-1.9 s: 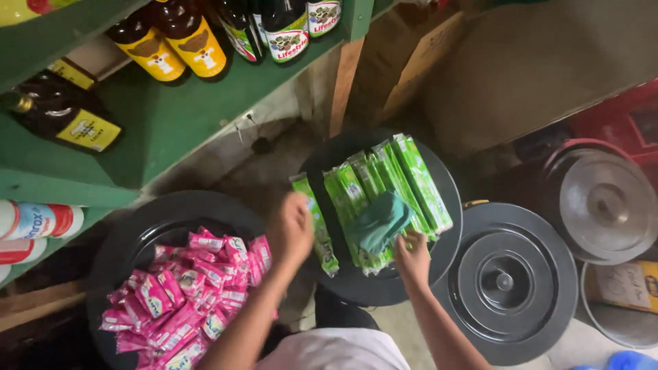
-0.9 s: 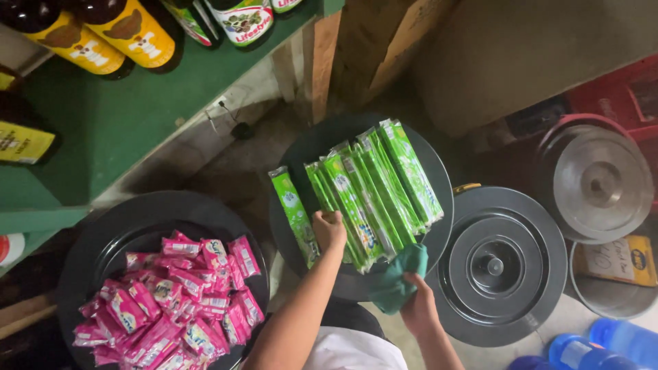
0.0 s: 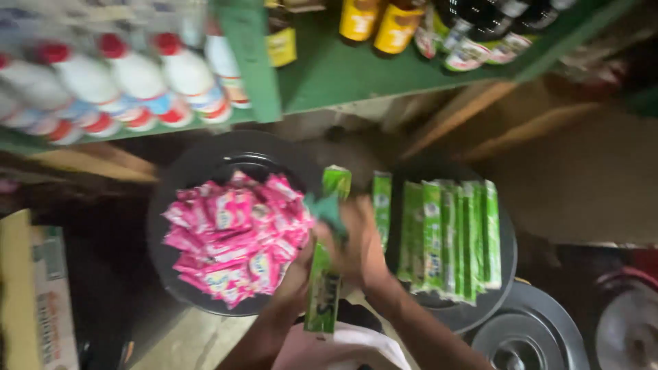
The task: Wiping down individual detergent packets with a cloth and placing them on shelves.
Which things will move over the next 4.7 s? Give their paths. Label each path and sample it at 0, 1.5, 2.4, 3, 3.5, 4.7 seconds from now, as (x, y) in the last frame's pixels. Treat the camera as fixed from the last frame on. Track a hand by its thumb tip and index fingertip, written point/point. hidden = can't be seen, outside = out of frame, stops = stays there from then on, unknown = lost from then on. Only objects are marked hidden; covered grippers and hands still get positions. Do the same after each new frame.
teal cleaning cloth: (327, 213) (103, 261) (184, 164) (245, 173) (199, 305) outside
long green Surf detergent packet: (328, 255) (210, 221) (223, 261) (166, 294) (192, 258) outside
left hand: (322, 255)/(329, 229) (182, 213)/(182, 185) (195, 233)/(221, 191) (159, 330)/(178, 232) (134, 310)/(150, 261) outside
right hand: (316, 229)/(319, 213) (170, 244)/(187, 236) (202, 152)/(221, 150) (279, 151)/(281, 139) (251, 245)/(247, 206) (119, 286)/(124, 211)

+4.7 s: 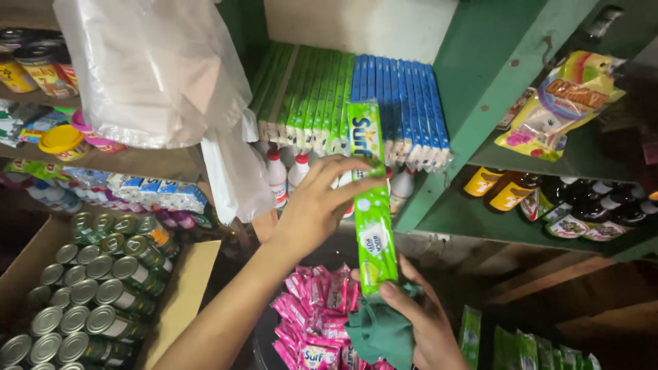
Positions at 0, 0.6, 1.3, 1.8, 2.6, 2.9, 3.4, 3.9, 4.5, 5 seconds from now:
teal cleaning cloth: (382, 329) (370, 316) (307, 219) (288, 187) (381, 307) (419, 294) (431, 350) (301, 233) (267, 122) (264, 121)
long green Surf detergent packet: (371, 197) (362, 192) (299, 122) (273, 90) (276, 129) (330, 247) (346, 273) (281, 141) (263, 74) (263, 67)
left hand: (360, 201)/(381, 181) (302, 124)/(278, 111) (274, 108)/(271, 96) (280, 129)/(274, 113) (238, 181)/(225, 153) (214, 279)/(225, 236) (285, 206)/(314, 182) (249, 129)/(245, 115) (233, 150)/(237, 121) (250, 150)/(239, 124)
right hand: (385, 292)/(377, 252) (372, 276)/(367, 238) (303, 177)/(318, 161) (275, 136)/(286, 137) (385, 270)/(376, 265) (479, 242)/(411, 207) (412, 369)/(391, 322) (289, 192)/(296, 180) (254, 127)/(268, 115) (256, 117)/(266, 102)

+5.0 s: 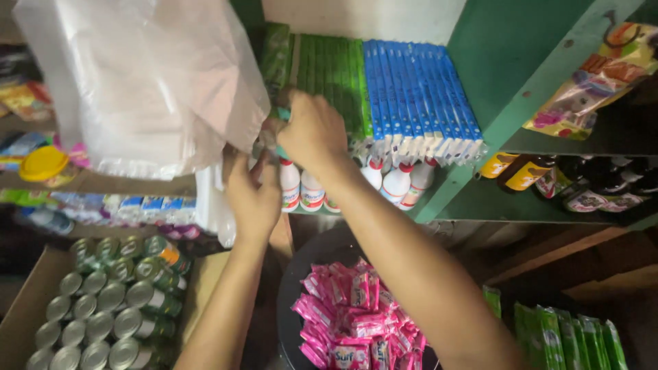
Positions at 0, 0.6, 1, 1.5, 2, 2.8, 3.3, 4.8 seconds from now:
teal cleaning cloth: (281, 128) (458, 335) outside outside outside outside (513, 289) (399, 297)
long green Surf detergent packet: (275, 68) (348, 153) stops
long green Surf detergent packet: hidden hidden hidden (521, 360) (521, 360) (512, 366) (468, 345) (385, 294)
left hand: (271, 163)/(256, 135) (318, 187)/(281, 147) (489, 344)/(499, 328) outside/(493, 336) outside/(548, 348) (528, 359)/(537, 369) (487, 324)/(486, 348) (373, 263)/(387, 286)
right hand: (273, 126)/(280, 107) (480, 305)/(471, 303) outside outside outside outside (514, 296)/(525, 298) (400, 302)/(402, 296)

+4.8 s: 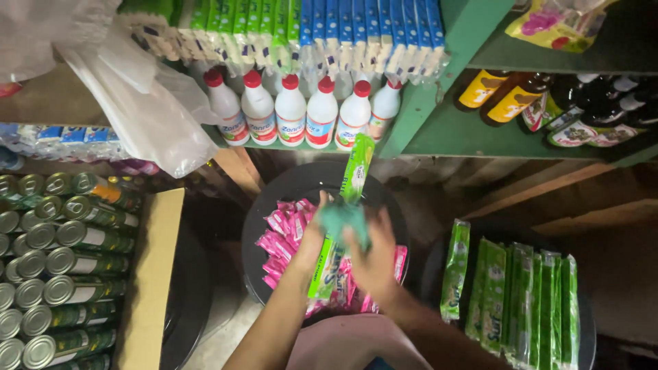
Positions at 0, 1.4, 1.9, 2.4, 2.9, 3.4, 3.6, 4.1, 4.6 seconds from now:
teal cleaning cloth: (343, 223) (411, 245) (420, 277) (408, 273) (363, 319) (256, 169) (249, 108) (232, 80) (276, 174)
long green Surf detergent packet: (340, 221) (339, 222) (355, 219) (279, 215) (288, 167) (214, 25) outside outside outside
left hand: (322, 189)/(335, 212) (350, 231)/(345, 183) (352, 235)/(379, 202) (331, 242)/(288, 174) (261, 170)/(294, 127) (192, 49)/(210, 44) (171, 69)/(199, 60) (201, 94)/(216, 74) (250, 150)/(266, 142)
right hand: (343, 227)/(348, 222) (415, 217)/(419, 205) (450, 263)/(443, 225) (427, 238)/(413, 209) (355, 294)/(338, 262) (243, 118)/(236, 113) (217, 43)/(237, 53) (213, 32)/(236, 10) (275, 147)/(286, 120)

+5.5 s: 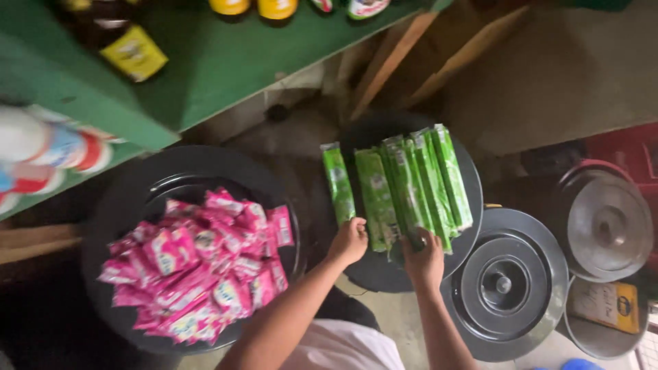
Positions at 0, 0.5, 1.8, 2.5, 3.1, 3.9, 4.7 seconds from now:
teal cleaning cloth: (414, 243) (429, 243) (42, 258) (48, 242) outside (68, 275) outside
long green Surf detergent packet: (374, 198) (376, 191) (173, 278) (117, 294) (129, 243) (177, 301) (46, 360)
left hand: (364, 232)/(363, 223) (396, 215)/(372, 204) (133, 288)/(171, 265) (78, 310)/(109, 288) (92, 263)/(116, 243) (135, 294)/(159, 264) outside
right hand: (402, 238)/(418, 232) (449, 221)/(441, 233) (83, 260)/(44, 243) (36, 248)/(46, 205) (16, 335)/outside (103, 294)/(36, 298) outside/(162, 347)

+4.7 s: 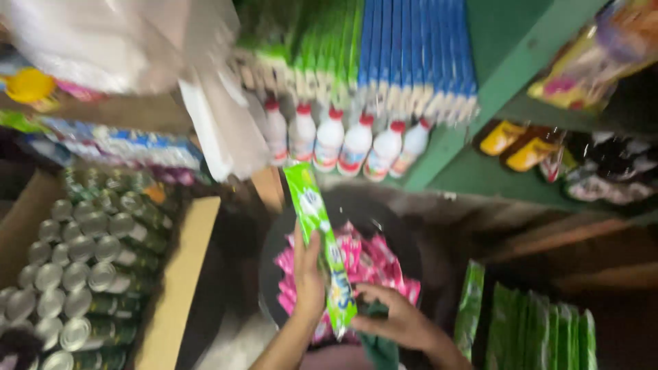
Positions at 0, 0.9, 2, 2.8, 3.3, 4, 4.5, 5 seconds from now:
teal cleaning cloth: (378, 339) (316, 136) (437, 349) outside outside (491, 238) (417, 192) (326, 296)
long green Surf detergent packet: (321, 247) (310, 38) hidden hidden hidden hidden hidden hidden
long green Surf detergent packet: (494, 330) (494, 330) (494, 330) (494, 330) (493, 328) (455, 250) (391, 258) (333, 223)
left hand: (316, 238)/(309, 215) (279, 86)/(297, 60) (343, 189)/(361, 169) (482, 342)/(470, 326) (480, 334)/(470, 324) (425, 250)/(429, 238) (382, 244)/(386, 230) (324, 228)/(328, 212)
right hand: (358, 327)/(355, 293) (301, 99)/(326, 77) (453, 317)/(447, 319) outside outside (487, 255)/(494, 254) (408, 211)/(414, 190) (352, 330)/(328, 311)

